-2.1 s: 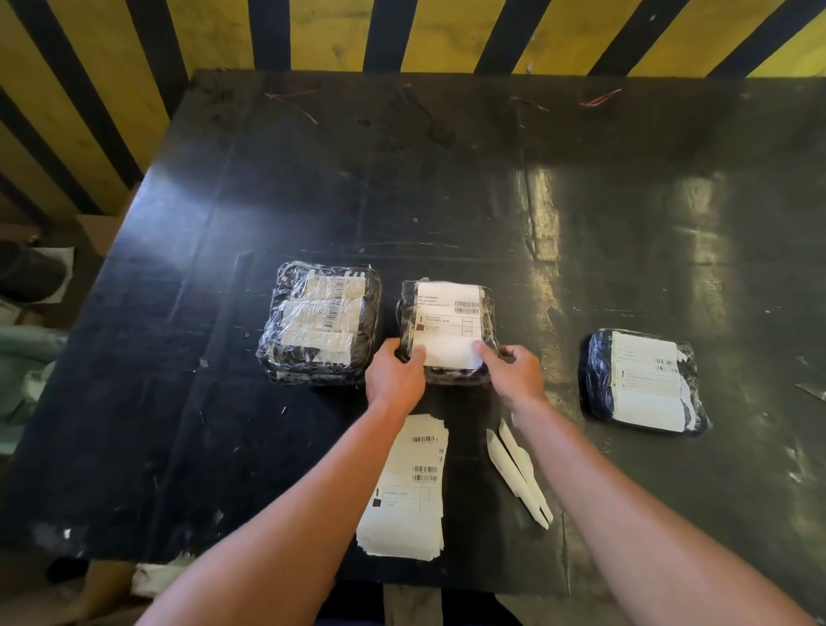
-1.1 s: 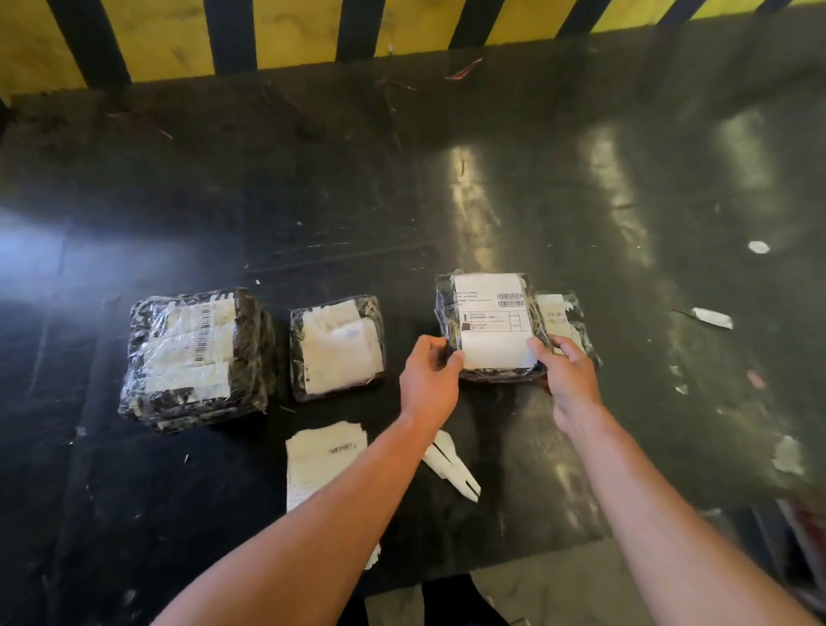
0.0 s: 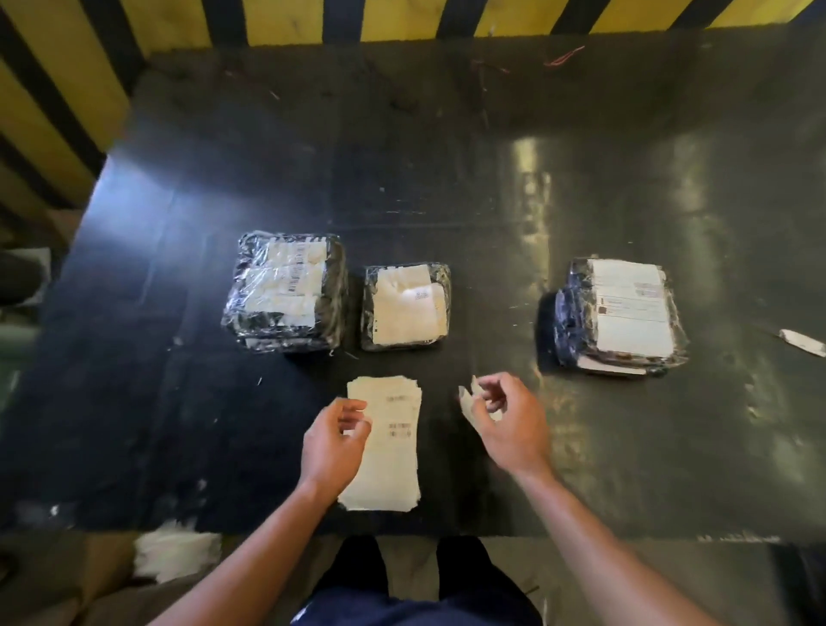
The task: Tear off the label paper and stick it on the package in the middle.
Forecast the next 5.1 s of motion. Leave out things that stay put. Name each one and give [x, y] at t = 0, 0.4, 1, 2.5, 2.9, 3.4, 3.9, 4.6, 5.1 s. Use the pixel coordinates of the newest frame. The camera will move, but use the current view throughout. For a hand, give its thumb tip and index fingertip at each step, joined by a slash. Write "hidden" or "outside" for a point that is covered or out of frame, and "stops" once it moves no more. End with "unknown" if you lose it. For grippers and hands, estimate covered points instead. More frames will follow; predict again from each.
white shipping label: [385, 432] [368, 443] [375, 455] [284, 436] [286, 432] [300, 433] [347, 467] [307, 373] [279, 349]
white label backing paper: hidden hidden hidden hidden hidden hidden hidden [381, 383] [422, 353]
left hand: [363, 418]/[362, 407] [337, 452]/[328, 441] [337, 457]/[323, 446] [280, 381]/[296, 367] [285, 381]/[305, 366] [310, 388]/[291, 346] [311, 409]/[327, 398] [261, 372]/[279, 376] [205, 348]/[211, 352]
right hand: [473, 397]/[478, 389] [384, 434]/[407, 436] [413, 436]/[413, 441] [359, 371]/[354, 389] [356, 377]/[346, 397] [338, 399]/[337, 408] [327, 405]/[335, 410] [411, 368]/[409, 377] [484, 360]/[480, 354]

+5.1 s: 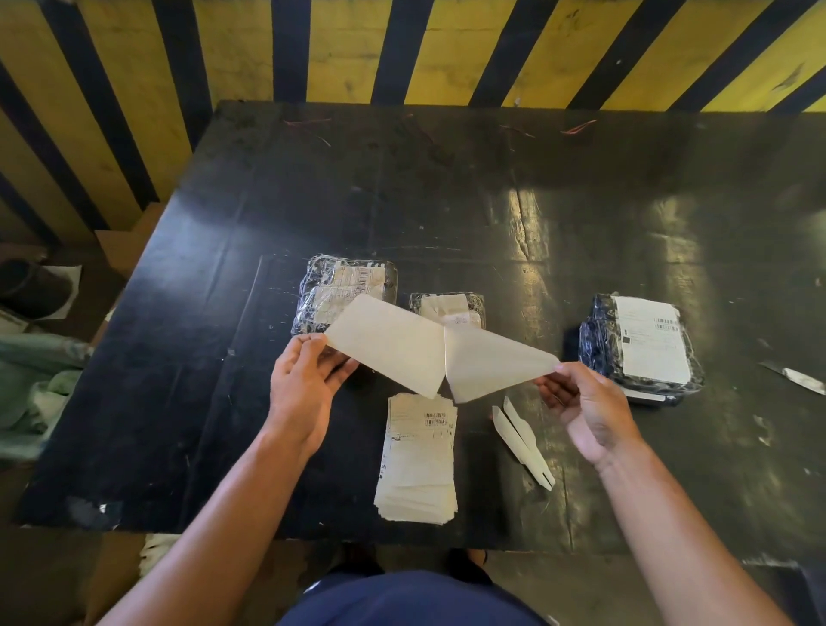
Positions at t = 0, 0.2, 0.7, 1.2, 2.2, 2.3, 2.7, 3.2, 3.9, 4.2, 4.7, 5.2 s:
white shipping label: [387, 342] [381, 337] [432, 386] [462, 422] [471, 412] [474, 405] [467, 379] [452, 326] stops
white label backing paper: [493, 361] [531, 356] [558, 403] [540, 435] [534, 412] stops
left hand: [321, 338]/[329, 340] [315, 330]/[325, 330] [385, 362]/[392, 369] [425, 394]/[430, 398] [417, 383]/[422, 388] [430, 388]/[430, 391] [438, 371]/[437, 373] [429, 322]/[425, 324] [425, 321]/[421, 322] [430, 325]/[415, 314] [439, 364]/[431, 322] [441, 369]/[432, 323]
right hand: [551, 369]/[549, 364] [590, 365]/[593, 360] [564, 401]/[572, 405] [540, 439]/[550, 437] [497, 410]/[500, 411] [500, 404]/[505, 406] [496, 379]/[498, 386] [474, 325]/[478, 329] [466, 323]/[469, 324] [466, 322]/[477, 322] [447, 341]/[449, 313] [449, 322]/[452, 291]

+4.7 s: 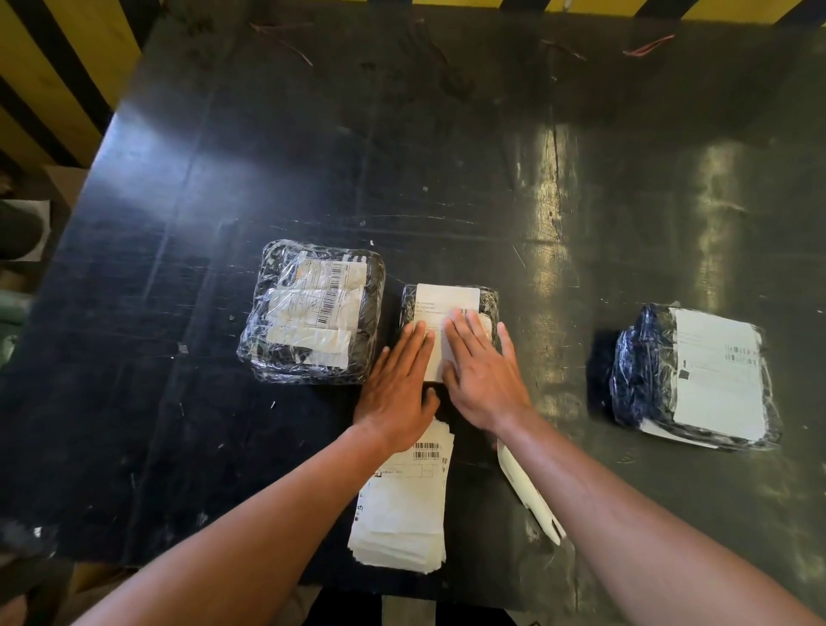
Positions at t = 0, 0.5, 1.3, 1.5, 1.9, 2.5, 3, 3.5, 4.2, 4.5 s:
left hand: [432, 384]/[426, 328] [434, 390]/[427, 329] [430, 396]/[424, 329] [431, 397]/[424, 328] [429, 401]/[424, 331] [429, 428]/[431, 371] [447, 411]/[450, 356] [462, 381]/[458, 330] [449, 354]/[435, 308] [459, 325]/[438, 280]
right hand: [444, 357]/[450, 316] [449, 329]/[456, 286] [470, 389]/[471, 342] [456, 394]/[459, 342] [476, 436]/[477, 380] [463, 425]/[468, 368] stops

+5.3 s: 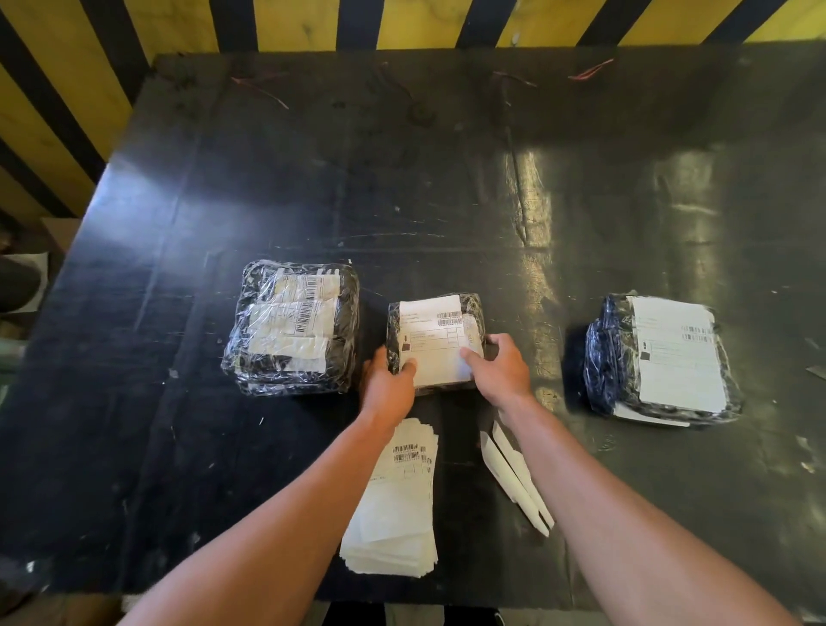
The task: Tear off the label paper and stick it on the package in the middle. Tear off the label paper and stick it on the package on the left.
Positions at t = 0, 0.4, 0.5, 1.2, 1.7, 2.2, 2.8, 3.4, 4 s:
black wrapped package with creased label: [436, 341] [528, 329] [572, 328] [676, 350] [697, 345] stops
white shipping label: [434, 341] [528, 328] [575, 327] [682, 351] [703, 346] stops
wrinkled white shipping label: [395, 485] [395, 485] [395, 485] [395, 485] [395, 485] [390, 490] [404, 485] [331, 515] [290, 539]
left hand: [412, 361]/[393, 344] [503, 358]/[470, 322] [549, 358]/[515, 319] [656, 392]/[615, 337] [401, 456]/[405, 439] [362, 510]/[349, 500] [351, 491]/[340, 484] [316, 460]/[332, 437] [281, 466]/[300, 439]
right hand: [465, 349]/[486, 339] [572, 346]/[592, 332] [619, 348]/[633, 336] [748, 380]/[774, 364] [530, 456]/[528, 436] [408, 491]/[435, 495] [434, 494]/[434, 496] [407, 496]/[398, 483] [404, 448]/[390, 473]

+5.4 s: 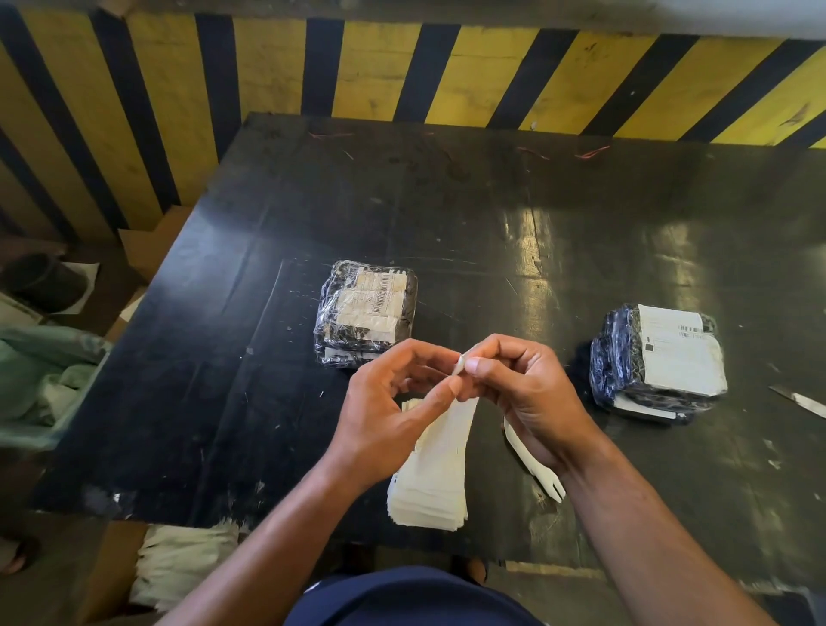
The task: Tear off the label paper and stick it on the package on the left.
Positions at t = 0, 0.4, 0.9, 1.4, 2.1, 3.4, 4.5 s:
wrinkled white shipping label: [452, 416] [458, 433] [456, 428] [412, 355] [367, 339] [432, 409] [428, 399]
white label backing paper: hidden hidden hidden [460, 373] [528, 365] [538, 419] [542, 421]
left hand: [458, 376]/[455, 356] [451, 375]/[455, 357] [440, 369]/[444, 368] [371, 345]/[387, 344] [309, 331]/[318, 327] [387, 382]/[401, 384] [394, 383]/[408, 385]
right hand: [464, 361]/[459, 370] [464, 364]/[457, 370] [451, 372]/[457, 376] [492, 364]/[492, 375] [595, 363]/[601, 363] [555, 423]/[564, 421] [446, 433]/[465, 432]

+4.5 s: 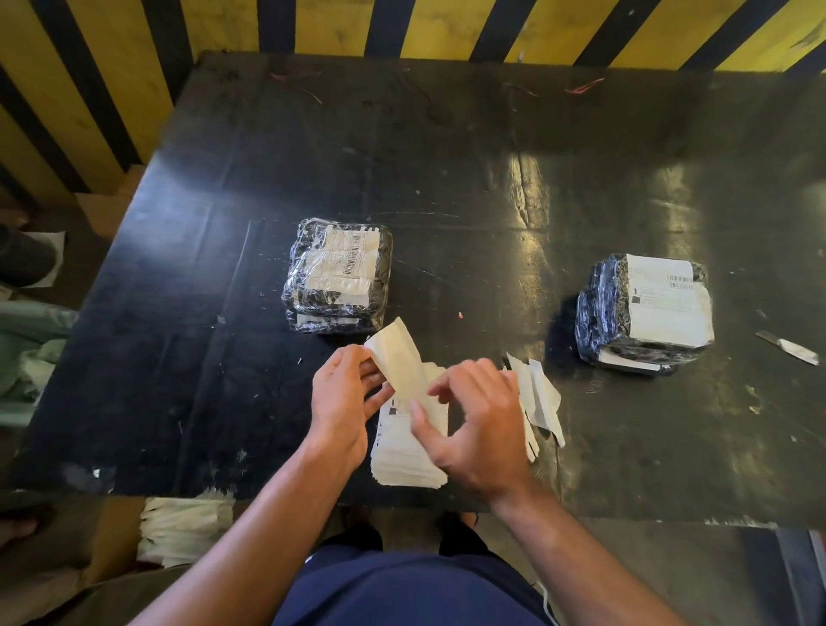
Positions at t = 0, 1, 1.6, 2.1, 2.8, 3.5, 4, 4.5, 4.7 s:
wrinkled white shipping label: [400, 365] [384, 340] [346, 308] [330, 256] stops
left hand: [363, 350]/[379, 352] [340, 336]/[352, 343] [319, 305]/[316, 309] [307, 246]/[298, 255] [311, 246]/[296, 252] [314, 291]/[317, 255] stops
right hand: [416, 401]/[437, 400] [419, 338]/[419, 342] [386, 307]/[390, 316] [363, 258]/[369, 266] [365, 257]/[379, 261] [338, 253]/[346, 219] [347, 280]/[353, 244] [348, 309]/[351, 270] [340, 312]/[346, 270]

